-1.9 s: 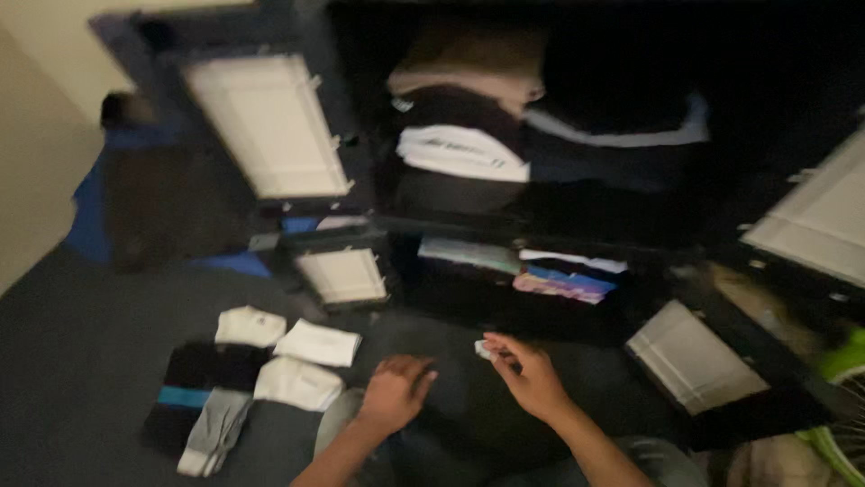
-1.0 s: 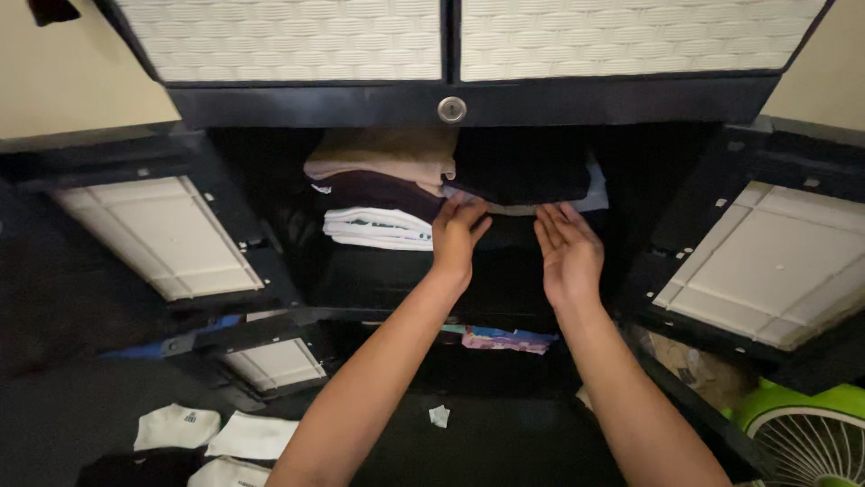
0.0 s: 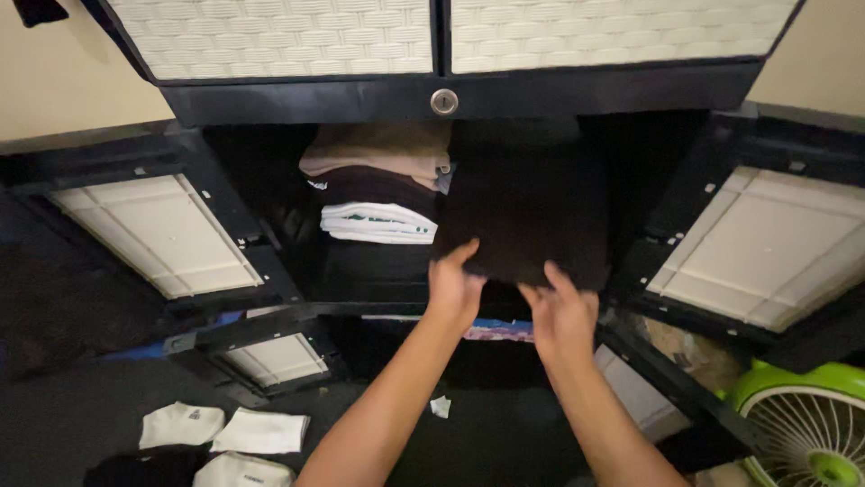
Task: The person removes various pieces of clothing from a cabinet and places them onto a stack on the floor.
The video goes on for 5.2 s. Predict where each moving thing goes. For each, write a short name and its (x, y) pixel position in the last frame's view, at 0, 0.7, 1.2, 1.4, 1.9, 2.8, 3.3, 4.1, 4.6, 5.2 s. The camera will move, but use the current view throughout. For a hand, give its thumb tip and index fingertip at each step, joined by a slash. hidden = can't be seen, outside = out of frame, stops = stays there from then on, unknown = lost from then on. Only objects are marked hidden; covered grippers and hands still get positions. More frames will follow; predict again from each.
folded dark brown trousers: (524, 216) (500, 371) (479, 418) (444, 430) outside outside outside outside stops
left hand: (475, 242)/(474, 223) (434, 343)/(449, 337) (432, 396)/(434, 367) (398, 418)/(396, 385) outside/(267, 464) outside outside outside outside (389, 307)/(398, 285)
right hand: (549, 271)/(553, 253) (549, 388)/(544, 367) (527, 408)/(525, 375) (495, 419)/(495, 386) (367, 441)/(374, 403) outside outside outside outside (516, 284)/(524, 246)

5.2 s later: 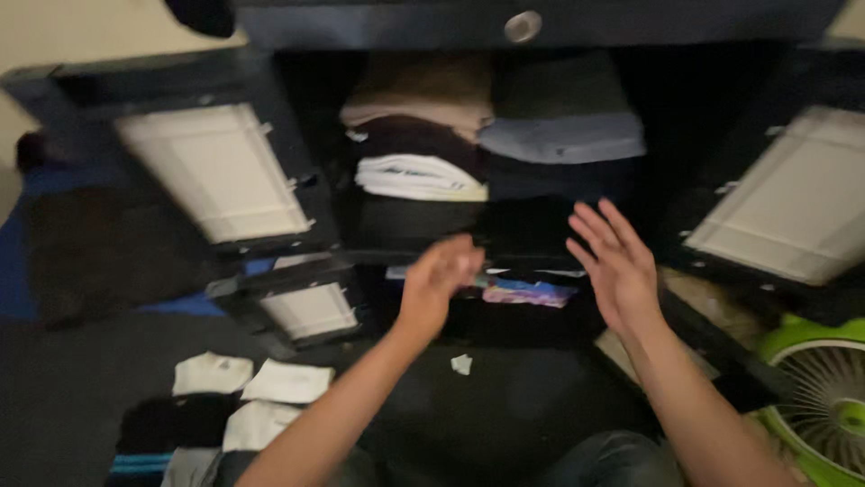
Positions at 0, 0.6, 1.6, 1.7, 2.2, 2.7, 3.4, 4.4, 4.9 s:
folded gray trousers: (561, 119) (561, 119) (573, 153) (576, 178) (539, 280) (451, 400) outside outside outside
left hand: (464, 260)/(469, 239) (509, 149)/(509, 144) (509, 179)/(513, 174) (485, 184)/(495, 177) (496, 265)/(496, 257) (408, 415)/(403, 367) outside outside (400, 378)/(389, 350)
right hand: (596, 238)/(600, 201) (617, 153)/(623, 140) (606, 202)/(620, 188) (605, 232)/(615, 220) (635, 344)/(612, 319) (501, 388)/(509, 347) outside outside (514, 290)/(517, 262)

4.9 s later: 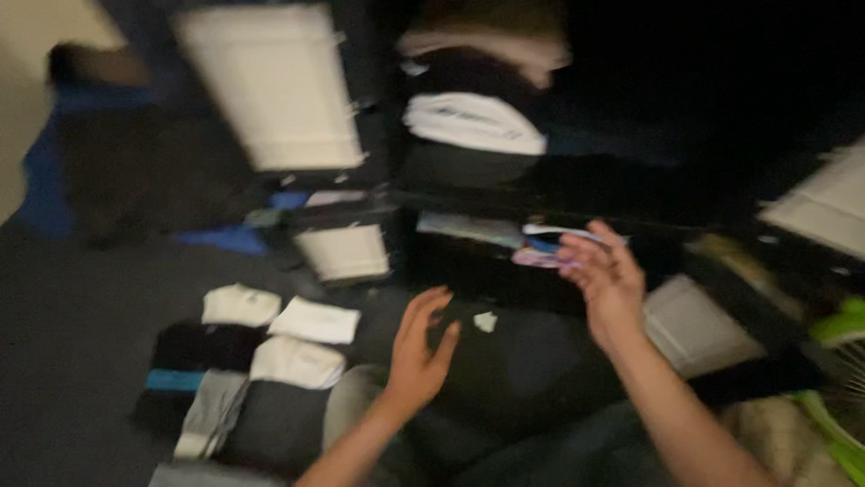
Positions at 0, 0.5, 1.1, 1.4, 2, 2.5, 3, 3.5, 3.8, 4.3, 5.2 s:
folded black trousers: (642, 124) (642, 124) (642, 124) (649, 89) (641, 236) (534, 319) (294, 443) outside outside outside outside
left hand: (453, 325)/(445, 297) (595, 116)/(590, 111) (588, 98)/(584, 95) (589, 101)/(589, 102) (595, 192)/(591, 199) (496, 288)/(479, 261) (249, 457)/(244, 438) outside outside outside (260, 437)/(209, 418)
right hand: (583, 252)/(587, 223) (714, 159)/(720, 142) (713, 96)/(699, 103) (701, 102)/(699, 116) (673, 330)/(666, 330) (582, 305)/(594, 277) (361, 404)/(359, 346) (244, 469)/(227, 427) (254, 472)/(232, 439) outside (306, 394)/(303, 339)

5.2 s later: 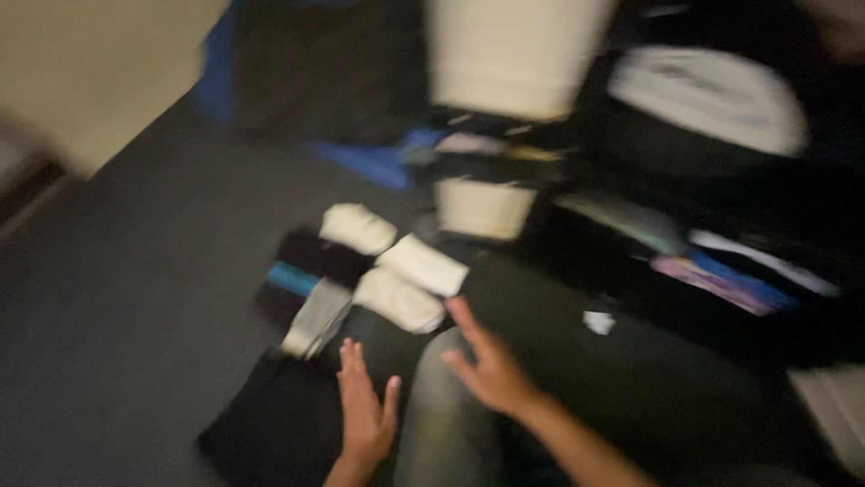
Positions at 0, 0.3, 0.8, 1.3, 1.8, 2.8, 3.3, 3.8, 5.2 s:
folded charcoal trousers: hidden outside outside outside outside outside (810, 345) (652, 343) (301, 413)
left hand: (393, 375)/(354, 342) (646, 307)/(636, 259) outside/(819, 133) outside/(860, 129) (863, 137)/(860, 141) (771, 262)/(760, 266) (736, 299)/(721, 266) (591, 323)/(585, 283) (296, 438)/(252, 439)
right hand: (448, 356)/(455, 303) (833, 275)/outside outside outside outside outside (863, 379)/outside (687, 364)/(704, 299) (367, 372)/(358, 327)

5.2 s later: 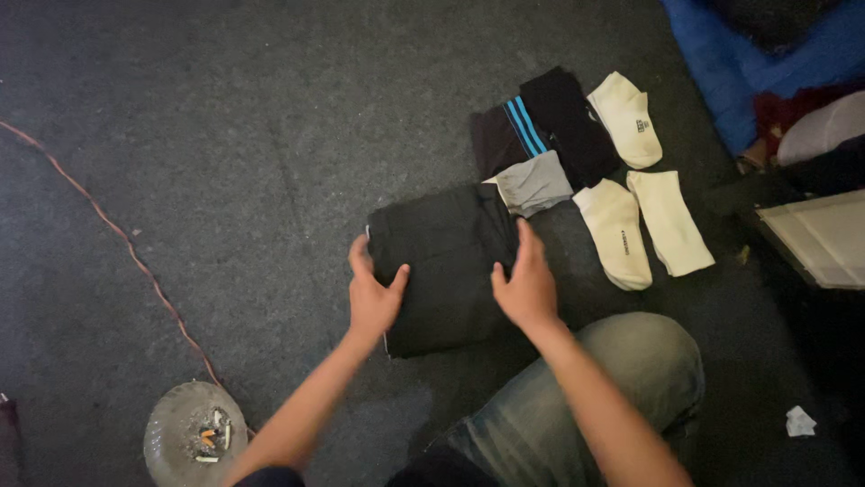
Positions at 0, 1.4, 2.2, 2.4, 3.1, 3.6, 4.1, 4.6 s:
folded charcoal trousers: (443, 271) (531, 349) stops
left hand: (403, 270)/(364, 238) (729, 379)/(765, 350) outside outside outside outside outside outside
right hand: (496, 265)/(520, 219) outside outside outside outside outside outside outside

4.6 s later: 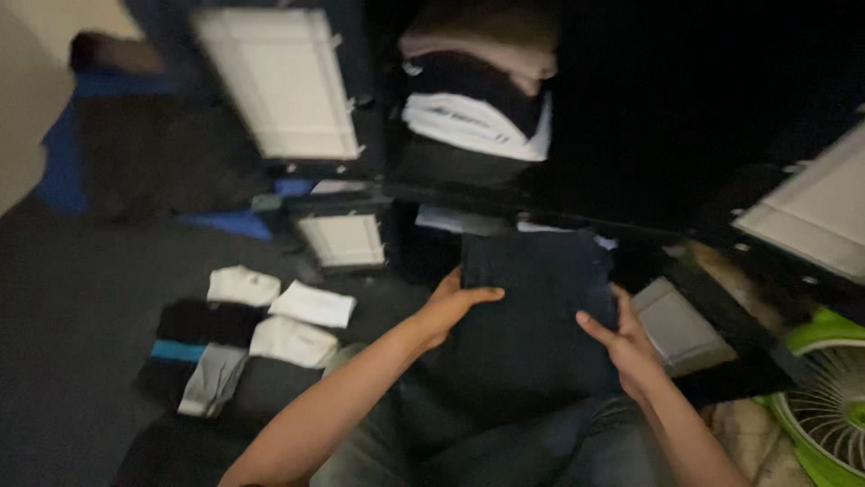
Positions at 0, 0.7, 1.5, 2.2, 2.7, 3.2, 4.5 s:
folded navy jeans: (532, 314) (218, 431) (179, 440) (179, 440) (179, 440) (179, 440) hidden
left hand: (497, 295)/(489, 275) (185, 459)/(164, 456) (217, 470)/(189, 448) (221, 465)/(190, 444) (308, 366)/(285, 343) (437, 310)/(425, 277) (433, 104)/(421, 84)
right hand: (579, 314)/(598, 289) (262, 381)/(253, 337) (223, 463)/(196, 434) (223, 461)/(197, 421) (347, 355)/(332, 321) (508, 282)/(513, 264) (526, 52)/(535, 43)

